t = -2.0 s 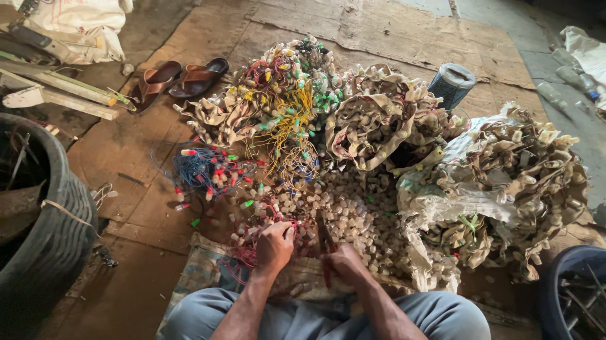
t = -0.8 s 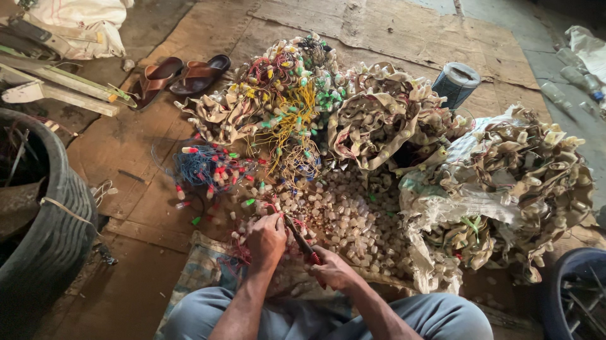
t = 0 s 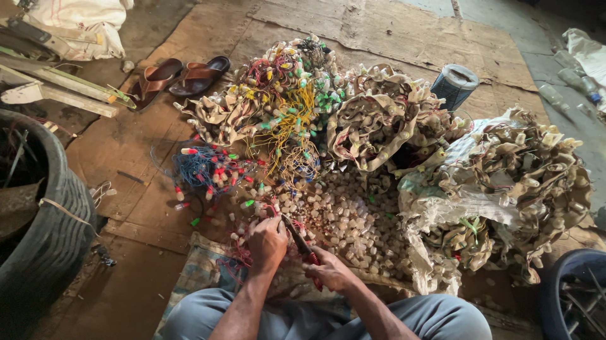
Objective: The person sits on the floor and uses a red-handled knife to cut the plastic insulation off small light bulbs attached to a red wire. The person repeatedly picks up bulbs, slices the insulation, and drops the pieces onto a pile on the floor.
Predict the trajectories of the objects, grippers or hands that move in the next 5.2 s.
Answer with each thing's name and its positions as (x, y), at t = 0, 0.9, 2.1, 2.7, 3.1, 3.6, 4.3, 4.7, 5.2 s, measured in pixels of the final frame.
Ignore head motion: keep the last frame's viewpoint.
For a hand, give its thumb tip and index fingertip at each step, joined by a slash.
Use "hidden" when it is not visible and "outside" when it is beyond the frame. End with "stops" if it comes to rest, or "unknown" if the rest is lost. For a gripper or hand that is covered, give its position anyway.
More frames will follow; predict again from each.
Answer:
red-handled cutting pliers: (304, 248) (326, 231) (346, 261) stops
bundle of red wire with small bulbs: (262, 240) (269, 240) (279, 240) (265, 235) (273, 239) stops
left hand: (282, 221)/(280, 218) (274, 217)/(274, 215) (266, 236)/(260, 232) (225, 211)/(226, 212) (279, 231)/(282, 216) (298, 238)/(300, 231) (294, 240)/(297, 234) (289, 236)/(291, 226) (289, 242)/(295, 228)
right hand: (303, 266)/(303, 259) (321, 242)/(324, 247) (295, 257)/(294, 250) (287, 289)/(285, 263) (314, 232)/(314, 223) (312, 223)/(308, 236) (310, 227)/(307, 229) (314, 234)/(308, 225) (303, 236)/(303, 227)

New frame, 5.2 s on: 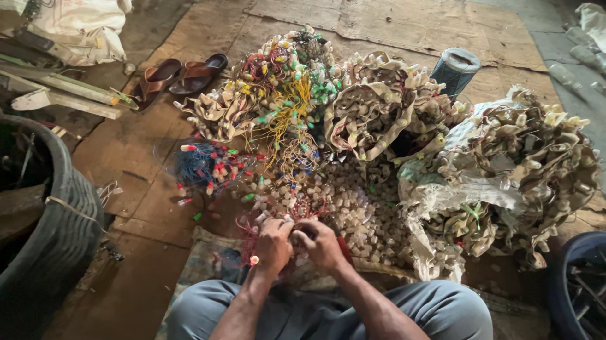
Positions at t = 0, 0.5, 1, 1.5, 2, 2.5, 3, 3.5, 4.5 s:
red-handled cutting pliers: (339, 247) (339, 247) (323, 249) (306, 220) (290, 244) (289, 245) (291, 245) (294, 242) (291, 250)
left hand: (287, 237)/(292, 224) (290, 231)/(294, 222) (281, 225)/(279, 223) (273, 222)/(273, 220) (270, 221)/(272, 216) (273, 220)/(273, 216) (271, 227)/(275, 219) (272, 224)/(275, 217) (274, 221)/(274, 219)
right hand: (300, 231)/(300, 222) (312, 222)/(308, 225) (329, 254)/(331, 255) (316, 245)/(308, 244) (309, 265)/(311, 256) (304, 269)/(307, 256) (311, 266)/(312, 252) (307, 260)/(321, 252) (298, 263)/(302, 269)

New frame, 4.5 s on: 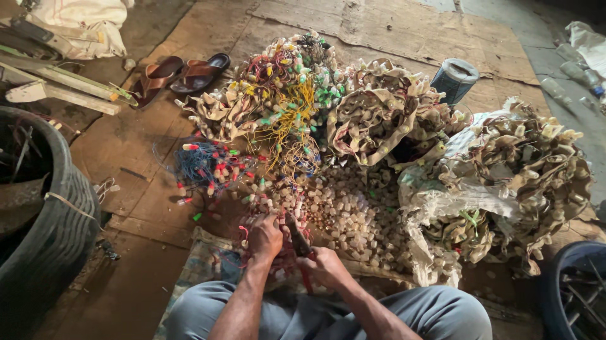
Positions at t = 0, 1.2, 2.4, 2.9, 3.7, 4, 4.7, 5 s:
red-handled cutting pliers: (301, 247) (304, 249) (306, 242) (305, 238) (312, 254) (303, 255) (301, 253) (317, 242)
right hand: (300, 261)/(304, 267) (307, 266)/(311, 267) (321, 256)/(317, 245) (322, 256)/(315, 234) (305, 258)/(309, 267) (300, 264)/(299, 268) (297, 256)/(299, 264) (314, 234)/(309, 244)

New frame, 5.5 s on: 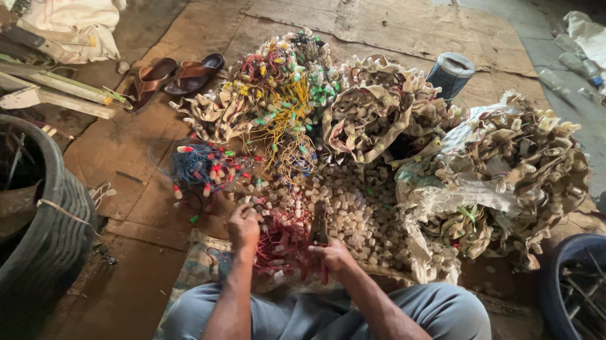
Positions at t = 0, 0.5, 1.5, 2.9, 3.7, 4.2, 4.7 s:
red-handled cutting pliers: (318, 238) (325, 241) (329, 266) stops
bundle of red wire with small bulbs: (282, 240) (282, 240) (267, 234) (270, 241) (268, 241) (267, 240) (273, 237)
left hand: (253, 210)/(252, 206) (271, 218)/(257, 218) (298, 238)/(300, 229) (294, 230)/(297, 221) (301, 235)/(301, 220) (299, 226)/(298, 226) (294, 222)/(294, 222)
right hand: (309, 245)/(311, 246) (323, 253)/(324, 255) (307, 230)/(303, 233) (312, 230)/(313, 218) (306, 229)/(305, 228) (320, 227)/(319, 216) (337, 265)/(342, 266)

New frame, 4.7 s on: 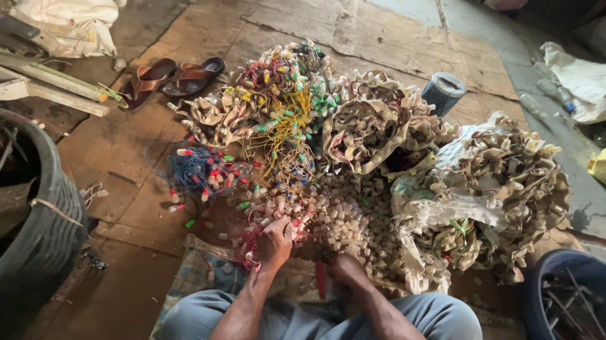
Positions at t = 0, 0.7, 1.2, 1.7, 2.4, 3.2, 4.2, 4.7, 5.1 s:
red-handled cutting pliers: (323, 267) (312, 248) (312, 246) (313, 241) (310, 260) (315, 266) stops
bundle of red wire with small bulbs: (268, 237) (263, 236) (263, 235) (265, 233) (256, 242) stops
left hand: (290, 223)/(289, 222) (283, 218)/(283, 215) (284, 223)/(286, 216) (284, 222)/(286, 218) (275, 221)/(271, 216) (294, 236)/(298, 228) (292, 234)/(298, 219) stops
right hand: (328, 265)/(332, 267) (324, 269)/(320, 262) (318, 269)/(318, 260) (310, 252)/(313, 261) (310, 273)/(314, 272) (308, 231)/(308, 231) (303, 231)/(300, 227) (306, 232)/(304, 229) (309, 234)/(303, 226)

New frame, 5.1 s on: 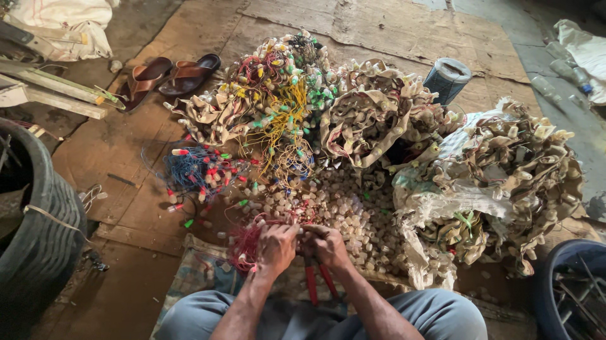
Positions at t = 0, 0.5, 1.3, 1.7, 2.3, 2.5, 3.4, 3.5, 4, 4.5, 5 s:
red-handled cutting pliers: (315, 269) (315, 269) (323, 226) (307, 243) (307, 243) (306, 244) (305, 241) (302, 239) (298, 236) (314, 229) (320, 237)
bundle of red wire with small bulbs: (259, 246) (261, 245) (259, 242) (257, 241) (259, 239) (259, 239) (258, 239) (257, 239) (255, 241) (261, 240) (264, 234)
left hand: (295, 237)/(298, 222) (295, 229)/(293, 229) (286, 221)/(284, 217) (281, 218)/(279, 211) (282, 221)/(279, 220) (280, 219)/(279, 216) (280, 224)/(281, 221) (281, 219)/(281, 216) (278, 220)/(279, 221) (263, 217)/(254, 206) (291, 232)/(293, 211)
right hand: (309, 235)/(303, 228) (321, 233)/(320, 224) (330, 260)/(319, 248) (321, 265)/(315, 262) (318, 270)/(313, 261) (316, 270)/(312, 263) (308, 260)/(311, 257) (302, 255)/(307, 263) (298, 250)/(301, 259) (312, 240)/(311, 246) (321, 250)/(321, 249)

